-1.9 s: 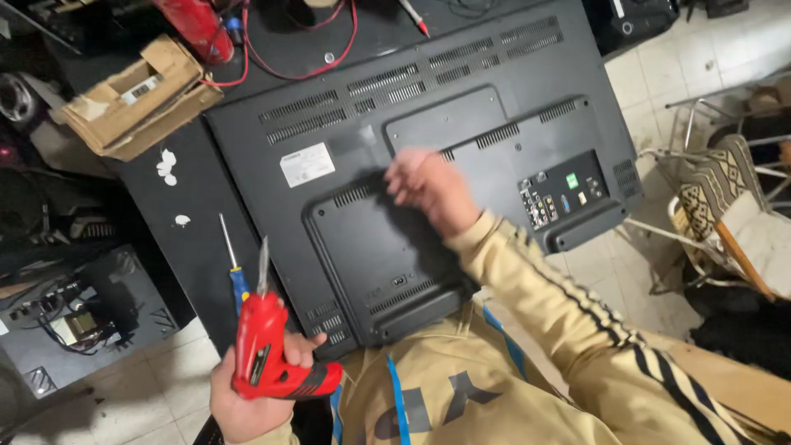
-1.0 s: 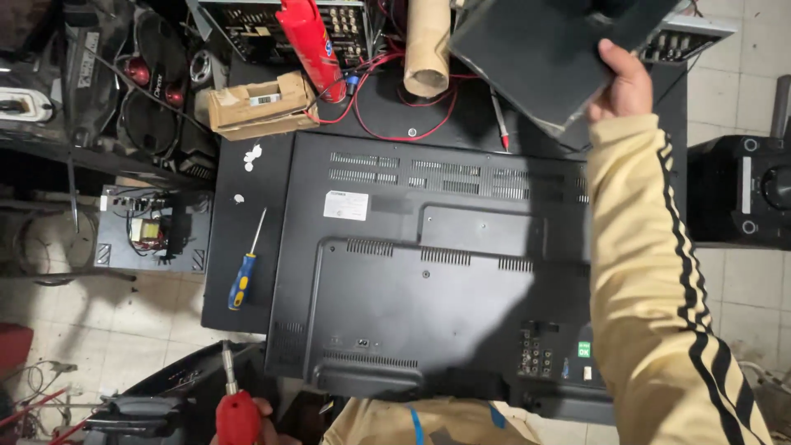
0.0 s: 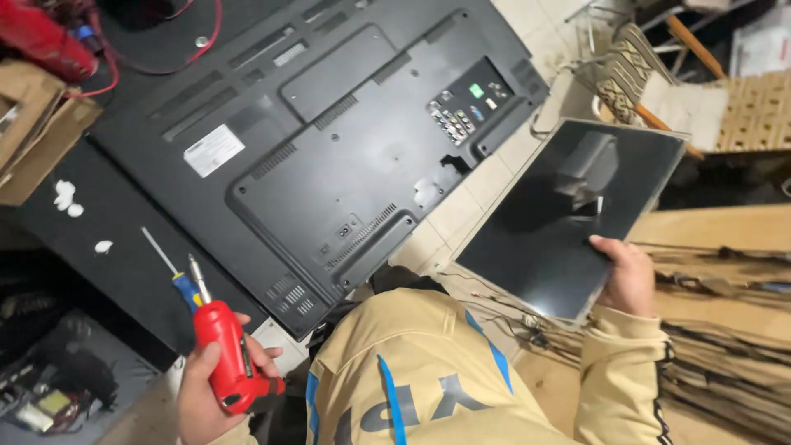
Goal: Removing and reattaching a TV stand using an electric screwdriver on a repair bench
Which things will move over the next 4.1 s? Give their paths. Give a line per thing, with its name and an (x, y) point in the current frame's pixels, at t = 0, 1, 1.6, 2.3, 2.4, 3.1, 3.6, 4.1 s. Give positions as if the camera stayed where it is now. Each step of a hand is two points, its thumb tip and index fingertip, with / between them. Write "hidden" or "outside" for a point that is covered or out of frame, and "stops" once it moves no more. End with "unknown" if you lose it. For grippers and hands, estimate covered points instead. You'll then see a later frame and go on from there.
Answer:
red electric screwdriver: (224, 355) (365, 323) (395, 299) (390, 316) (389, 316) (353, 375) (377, 363) (421, 254)
black TV stand: (572, 216) (446, 231) (461, 224) (460, 218) (459, 218) stops
metal screwdriver bit: (193, 265) (432, 294) (445, 289) (367, 286) (366, 287) (293, 338) (320, 337) (391, 195)
left hand: (215, 347)/(247, 323) (418, 327)/(416, 293) (430, 304)/(431, 289) (408, 303)/(395, 293) (408, 301)/(393, 295) (341, 342)/(339, 332) (389, 355)/(354, 341) (464, 262)/(401, 238)
right hand: (591, 238)/(603, 250) (469, 242)/(473, 250) (482, 236)/(481, 232) (491, 197)/(497, 189) (492, 201)/(496, 190) (489, 211)/(486, 189) (490, 210)/(492, 189) (489, 210)/(496, 190)

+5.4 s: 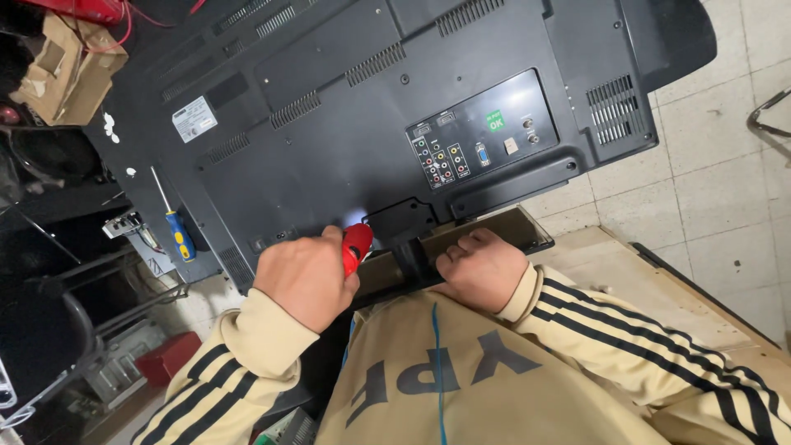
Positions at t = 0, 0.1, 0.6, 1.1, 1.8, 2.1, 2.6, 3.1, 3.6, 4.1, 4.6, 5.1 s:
red electric screwdriver: (353, 248) (357, 250) (352, 248) (354, 248) (353, 247) (354, 247) (352, 247) (356, 245) (329, 267) (292, 240) (309, 178) (306, 184)
left hand: (352, 279)/(330, 255) (354, 277)/(332, 255) (350, 273)/(327, 256) (352, 273)/(330, 259) (351, 268)/(330, 259) (351, 271)/(331, 259) (351, 267)/(330, 257) (355, 270)/(332, 255) (337, 289)/(320, 261) (311, 256)/(281, 225) (344, 227)/(308, 184) (374, 231)/(372, 231)

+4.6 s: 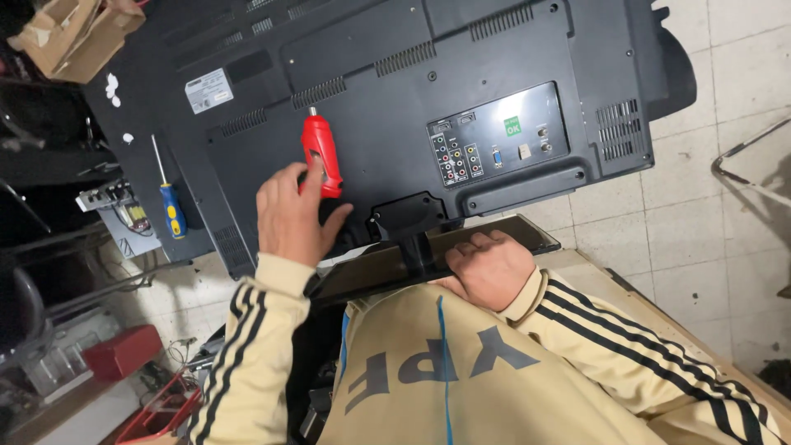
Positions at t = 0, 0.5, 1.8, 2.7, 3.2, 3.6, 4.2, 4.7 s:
red electric screwdriver: (321, 158) (318, 164) (318, 164) (318, 164) (319, 155) (352, 247) (352, 265) (364, 271)
metal screwdriver bit: (373, 222) hidden (298, 282) (388, 265) (414, 233) (443, 219) (444, 236) (447, 243)
left hand: (349, 212)/(321, 163) (379, 219)/(376, 220) (328, 253)/(330, 253) (382, 256)/(385, 256) (350, 188)/(298, 145) (333, 259)/(350, 228) (331, 260)/(359, 256) (353, 292)/(362, 261)
right hand: (434, 280)/(452, 257) (435, 280)/(454, 259) (437, 283)/(450, 259) (406, 272)/(399, 262) (425, 241)/(423, 226) (450, 222)/(445, 207) (444, 239)/(441, 230) (449, 247)/(440, 239)

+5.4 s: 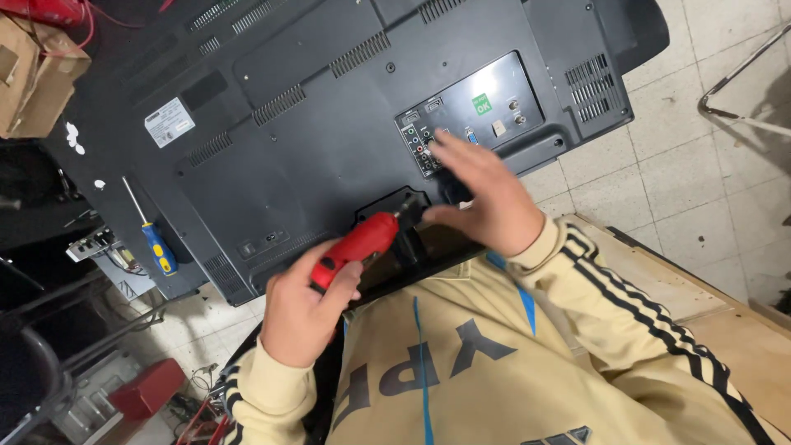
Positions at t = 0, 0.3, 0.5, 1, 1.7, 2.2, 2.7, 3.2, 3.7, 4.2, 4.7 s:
red electric screwdriver: (355, 248) (369, 233) (382, 226) (401, 210) (406, 210) (407, 209) (407, 208) (408, 208) (408, 208) stops
black TV stand: (414, 253) (414, 253) (414, 253) (422, 246) (423, 246) stops
left hand: (356, 267)/(352, 245) (386, 250)/(354, 230) (400, 243)/(360, 228) (416, 231)/(373, 225) stops
right hand: (427, 220)/(428, 151) (473, 178)/(476, 146) (465, 253)/(468, 215) (442, 266)/(454, 251) stops

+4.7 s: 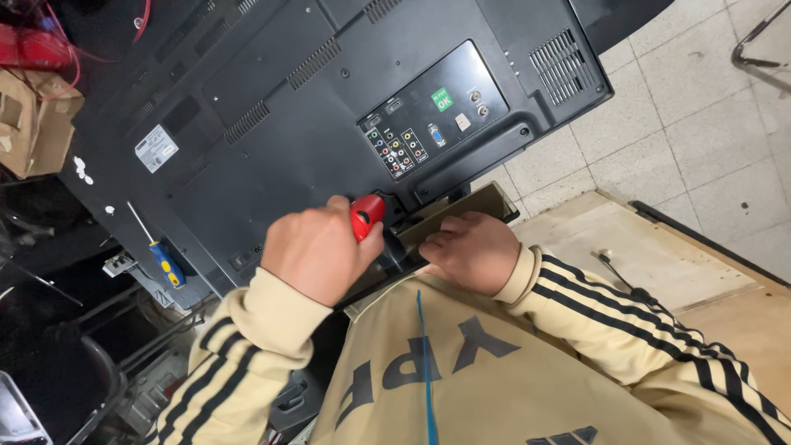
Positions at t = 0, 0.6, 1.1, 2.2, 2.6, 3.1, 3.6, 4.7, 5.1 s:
red electric screwdriver: (365, 216) (376, 218) (366, 217) (347, 230) (244, 298) (221, 292) (167, 312) (383, 239) (392, 234)
black TV stand: (403, 250) (402, 254) (398, 259) (383, 268) (378, 270) (372, 274) (380, 268) (412, 239) (409, 242)
metal screwdriver bit: hidden hidden hidden hidden (309, 230) (254, 223) (147, 262) hidden hidden
left hand: (378, 237)/(341, 233) (394, 234)/(353, 236) (383, 235)/(340, 231) (366, 250)/(327, 241) (234, 303)/(243, 278) (217, 310)/(208, 286) (194, 322)/(152, 307) (387, 265)/(369, 225) (388, 264)/(376, 219)
right hand: (421, 273)/(430, 253) (423, 275)/(431, 251) (420, 275)/(426, 251) (376, 212)/(373, 196) (419, 296)/(422, 260) (397, 289)/(414, 267) (413, 277)/(430, 252) (410, 261)/(422, 261) (410, 264)/(422, 265)

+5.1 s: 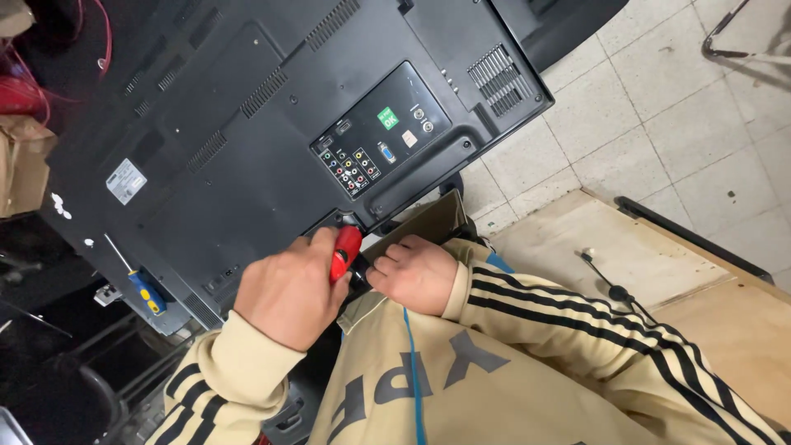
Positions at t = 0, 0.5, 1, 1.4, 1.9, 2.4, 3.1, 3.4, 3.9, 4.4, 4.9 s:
red electric screwdriver: (345, 252) (346, 250) (348, 253) (348, 253) (349, 252) (348, 251) (345, 250) (338, 250) (334, 253) (333, 256) (326, 257)
black TV stand: (368, 257) (368, 258) (366, 259) (366, 260) (366, 259) (366, 260) (364, 261) (363, 263) (362, 272) stops
right hand: (371, 280)/(383, 279) (375, 276)/(385, 279) (373, 276)/(385, 278) (371, 280)/(384, 277) (370, 279)/(384, 277) (370, 279)/(384, 276) (370, 278)/(385, 276) (371, 278)/(385, 276) (353, 263)/(371, 245) (358, 229)/(362, 224) (362, 229)/(359, 222)

